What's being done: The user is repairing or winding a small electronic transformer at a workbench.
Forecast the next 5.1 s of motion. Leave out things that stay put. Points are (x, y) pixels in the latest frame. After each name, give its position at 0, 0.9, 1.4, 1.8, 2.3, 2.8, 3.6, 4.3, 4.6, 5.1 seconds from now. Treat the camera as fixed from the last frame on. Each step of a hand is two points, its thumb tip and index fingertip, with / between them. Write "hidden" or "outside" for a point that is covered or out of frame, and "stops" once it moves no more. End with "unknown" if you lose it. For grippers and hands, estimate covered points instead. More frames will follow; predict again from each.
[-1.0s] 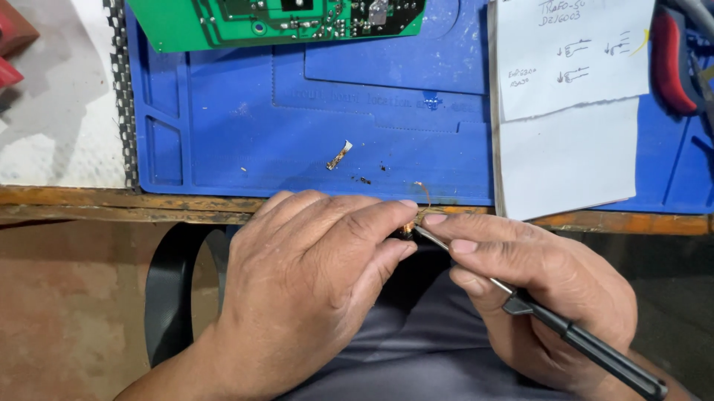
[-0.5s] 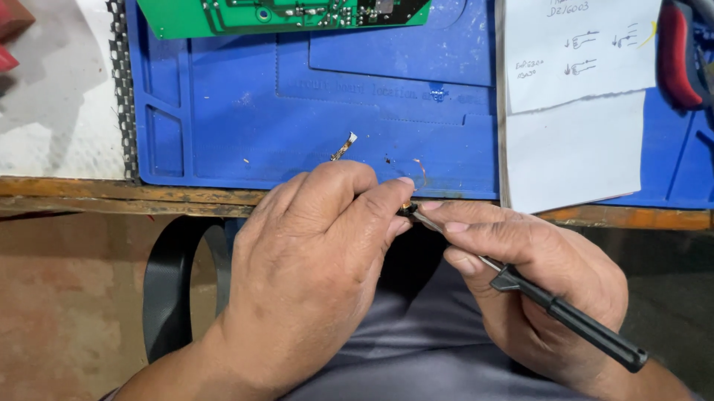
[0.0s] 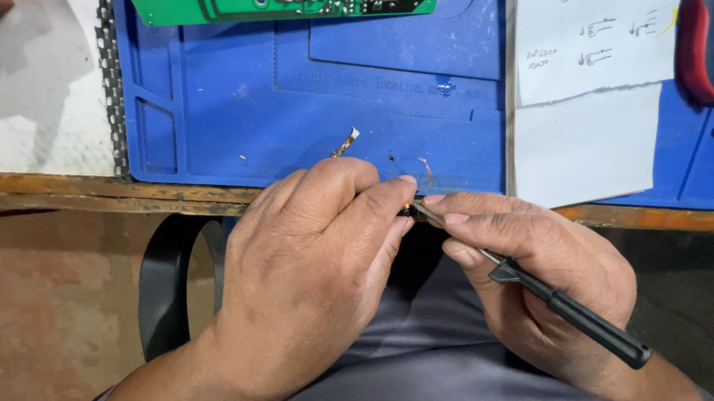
small copper-wound transformer: (409, 208) (410, 210) (412, 207) (411, 209) (412, 212) (412, 243) (415, 250) (416, 251) (412, 253) (416, 261)
black-handled metal tool: (531, 284) (529, 280) (529, 281) (527, 281) (528, 280) (558, 329) (556, 340) (569, 337) stops
left hand: (401, 221)/(403, 185) (400, 220)/(406, 187) (401, 218)/(407, 185) (396, 213)/(404, 186) (407, 210)/(406, 185) (423, 270)/(415, 218) (426, 275)/(425, 227) (422, 276)/(423, 227) (417, 279)/(421, 231) (415, 286)/(427, 239)
right hand: (459, 246)/(449, 218) (455, 241)/(448, 217) (455, 238)/(448, 222) (452, 239)/(447, 223) (453, 240)/(446, 219) (480, 288)/(467, 264) (477, 290)/(467, 274) (492, 297)/(473, 277) stops

